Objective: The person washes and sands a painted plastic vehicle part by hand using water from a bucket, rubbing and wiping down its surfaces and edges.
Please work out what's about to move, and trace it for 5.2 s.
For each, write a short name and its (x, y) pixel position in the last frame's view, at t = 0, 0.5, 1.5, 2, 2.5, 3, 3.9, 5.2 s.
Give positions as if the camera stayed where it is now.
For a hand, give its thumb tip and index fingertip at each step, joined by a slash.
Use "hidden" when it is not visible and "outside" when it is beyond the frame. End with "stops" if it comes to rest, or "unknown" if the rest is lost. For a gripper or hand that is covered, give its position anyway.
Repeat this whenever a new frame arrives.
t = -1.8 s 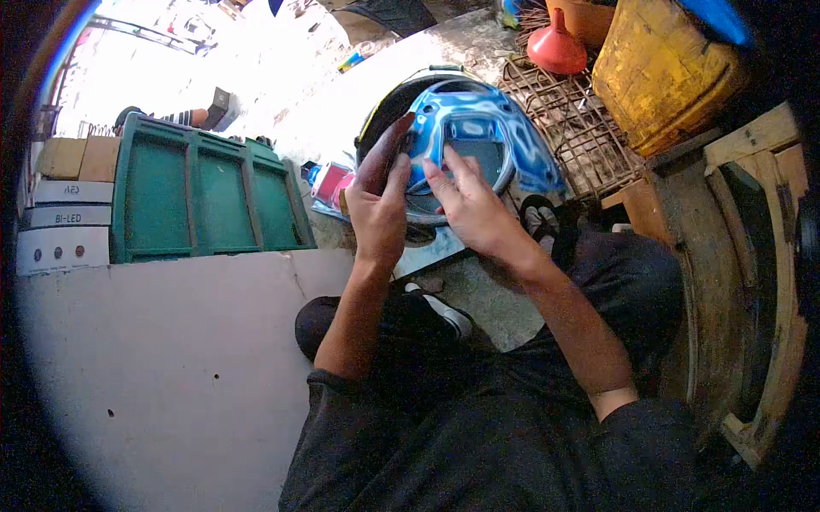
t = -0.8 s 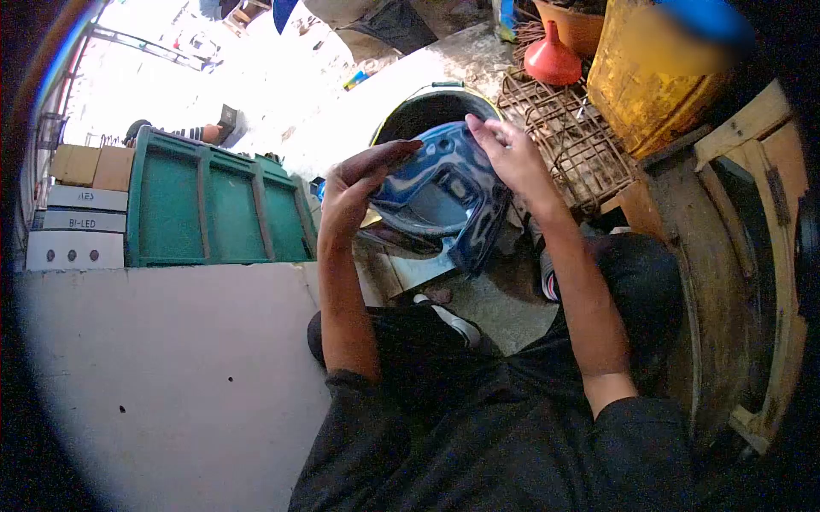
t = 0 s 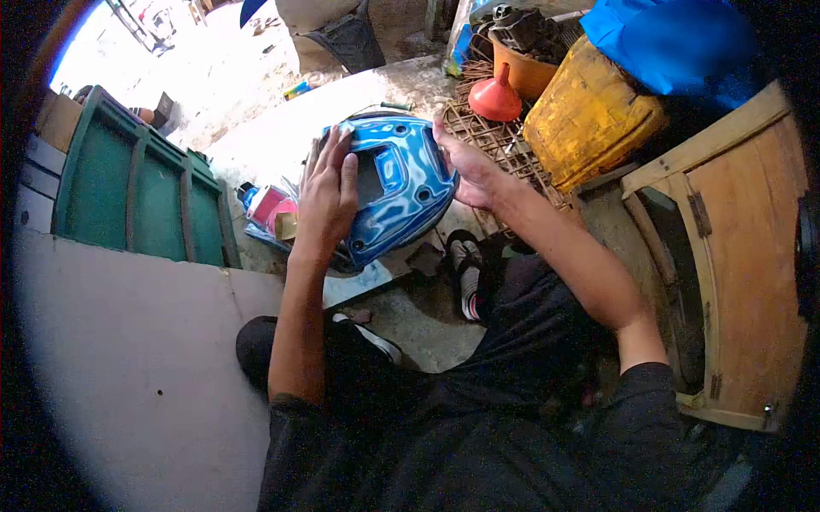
blue and white painted plastic vehicle panel: (395, 179) (399, 190) (416, 195) (395, 213) (398, 203) (394, 197) (392, 186) (400, 186)
small piece of sandpaper: (346, 131) (343, 140) (405, 152) hidden hidden hidden hidden hidden
left hand: (353, 158)/(343, 133) (368, 158)/(343, 139) (421, 189)/(407, 157) (357, 163)/(350, 163) (363, 163)/(366, 149) (359, 164)/(359, 150) (342, 158)/(344, 143) (367, 163)/(369, 141)
right hand: (435, 122)/(403, 141) (432, 127)/(393, 147) (429, 146)/(392, 161) (411, 151)/(384, 182) (395, 195)/(389, 176) (397, 190)/(392, 174) (399, 179)/(393, 163) (396, 182)/(390, 169)

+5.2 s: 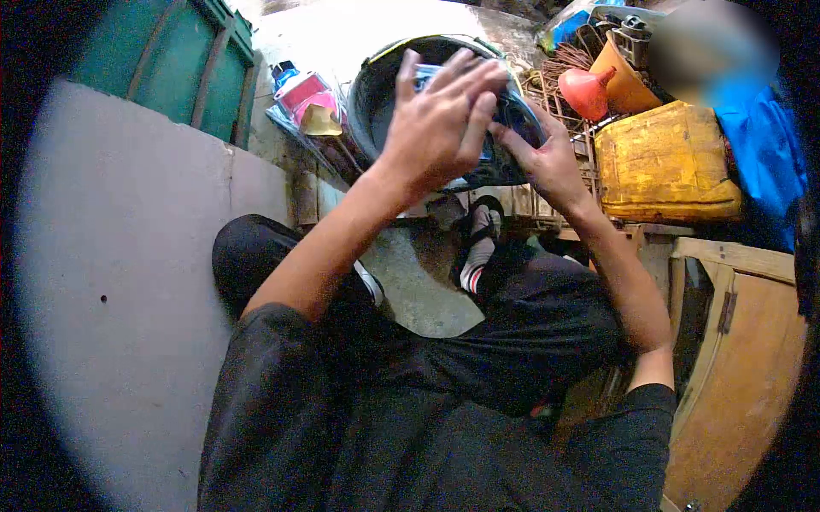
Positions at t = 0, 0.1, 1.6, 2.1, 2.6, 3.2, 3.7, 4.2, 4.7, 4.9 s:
blue and white painted plastic vehicle panel: (493, 132) (481, 131) (492, 116) (472, 121) (485, 115) (469, 122) (478, 109) (462, 119) (477, 106) (445, 104)
small piece of sandpaper: hidden hidden hidden (400, 79) (429, 98) (404, 103) (433, 124) hidden hidden hidden
left hand: (474, 89)/(482, 66) (458, 77)/(460, 60) (470, 100)/(467, 71) (421, 66)/(410, 53) (467, 109)/(438, 76) (442, 86)/(433, 71) (478, 121)/(466, 100) (428, 97)/(484, 109) (409, 89)/(441, 89) (387, 71)/(426, 77)
right hand: (494, 126)/(489, 108) (492, 127)/(487, 109) (501, 119)/(498, 105) (487, 130)/(485, 115) (495, 122)/(493, 106) (486, 134)/(481, 115) (488, 130)/(485, 112) (483, 127)/(475, 114) (494, 121)/(492, 105) (473, 145)/(465, 115)

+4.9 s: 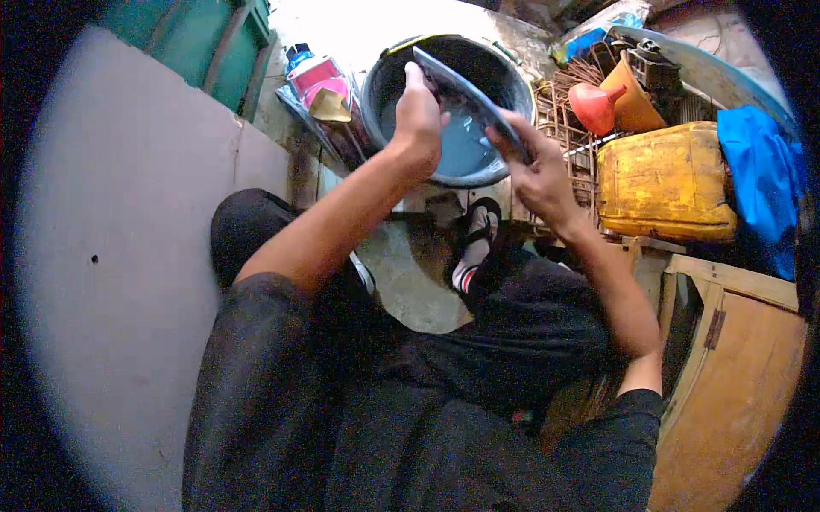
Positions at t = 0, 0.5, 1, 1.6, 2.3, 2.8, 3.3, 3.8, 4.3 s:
blue and white painted plastic vehicle panel: (468, 100) (481, 109) (489, 98) (497, 97) (499, 127) (512, 113) (517, 118) (512, 114) (522, 96)
left hand: (412, 61)/(449, 72) (418, 46)/(464, 75) (447, 45)/(486, 72) (443, 37)/(482, 68) (500, 93)/(460, 38) (518, 127)/(509, 66) (507, 117)/(509, 69) (507, 94)/(503, 47) (537, 175)/(552, 121)
right hand: (490, 143)/(485, 113) (523, 156)/(492, 113) (524, 143)/(493, 107) (522, 150)/(491, 107) (517, 122)/(504, 111) (545, 109)/(533, 96) (567, 102)/(548, 93) (584, 96)/(555, 88) (581, 97)/(554, 87)

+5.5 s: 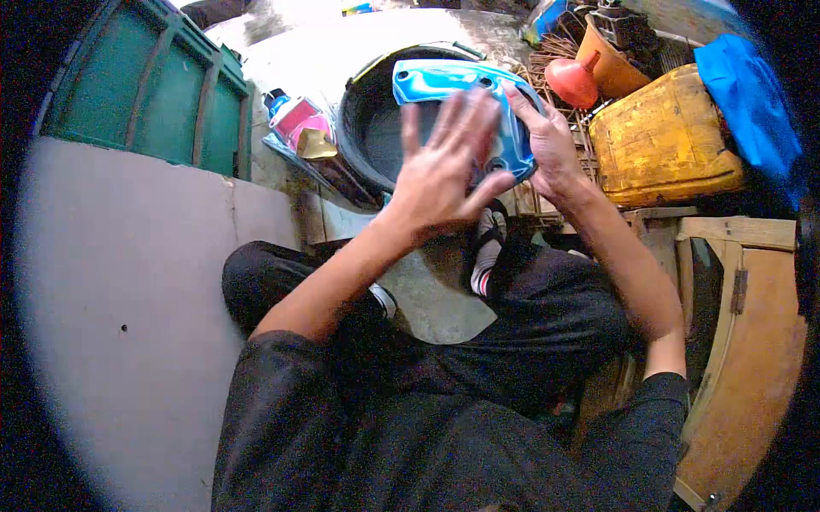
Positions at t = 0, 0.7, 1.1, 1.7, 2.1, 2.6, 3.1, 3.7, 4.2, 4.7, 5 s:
blue and white painted plastic vehicle panel: (471, 109) (482, 114) (466, 126) (466, 129) (474, 133) (463, 139) (472, 135) (482, 123) (466, 129) stops
left hand: (508, 177)/(491, 104) (490, 146)/(456, 81) (458, 95)/(402, 55) (440, 82)/(403, 49) (483, 144)/(472, 82) (424, 79)/(398, 53) (479, 130)/(472, 80) (474, 124)/(462, 78) (423, 89)/(390, 72) (436, 89)/(395, 73) (444, 103)/(400, 93)
right hand: (509, 85)/(496, 85) (518, 85)/(500, 82) (518, 84)/(500, 84) (515, 86)/(494, 84) (512, 88)/(491, 91) (507, 88)/(484, 92) (511, 86)/(491, 89) (519, 83)/(497, 84) (510, 90)/(491, 87) (507, 92)/(490, 101) (507, 94)/(491, 103)

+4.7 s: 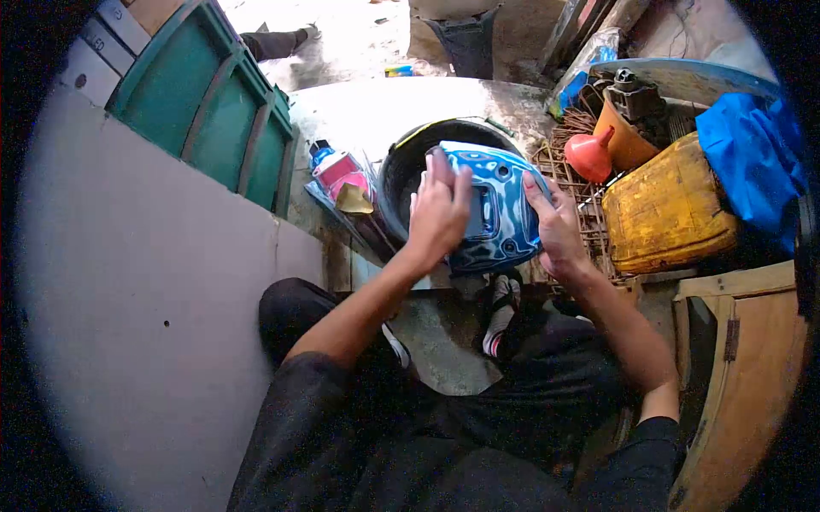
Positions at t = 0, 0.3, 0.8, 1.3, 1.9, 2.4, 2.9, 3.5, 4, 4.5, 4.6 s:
blue and white painted plastic vehicle panel: (491, 207) (493, 205) (478, 192) (471, 179) (478, 173) (469, 177) stops
left hand: (470, 169)/(436, 149) (475, 182)/(438, 167) (442, 170)/(474, 183) (403, 153)/(439, 151) (464, 185)/(474, 188) (454, 179)/(484, 198) (473, 196)/(482, 196) (463, 183)/(468, 184) (465, 191)/(476, 189) (466, 191)/(478, 191) (461, 188)/(478, 196)
right hand: (527, 176)/(513, 183) (528, 178)/(514, 184) (520, 178)/(499, 183) (499, 198)/(499, 169) (496, 212)/(493, 174) (489, 220)/(482, 181) (491, 220)/(483, 179) (490, 220)/(484, 177) (492, 222)/(483, 179) stops

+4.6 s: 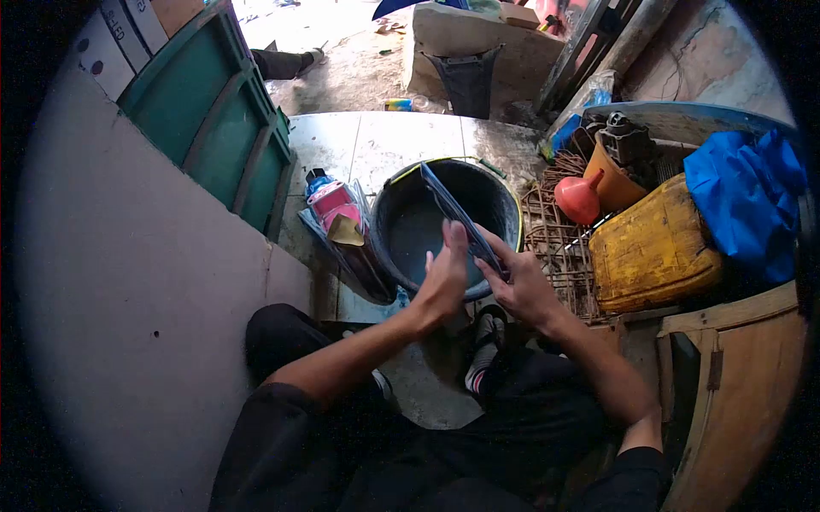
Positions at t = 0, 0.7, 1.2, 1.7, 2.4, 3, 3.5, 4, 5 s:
small piece of sandpaper: hidden (454, 231) hidden hidden (450, 231) (444, 226) (438, 223) hidden hidden
left hand: (456, 228)/(470, 236) (479, 256)/(461, 225) (469, 232)/(448, 219) (472, 229)/(458, 217) (490, 261)/(464, 226) (479, 254)/(464, 222) (474, 249)/(468, 233) (459, 228)/(459, 221) (474, 249)/(467, 230)

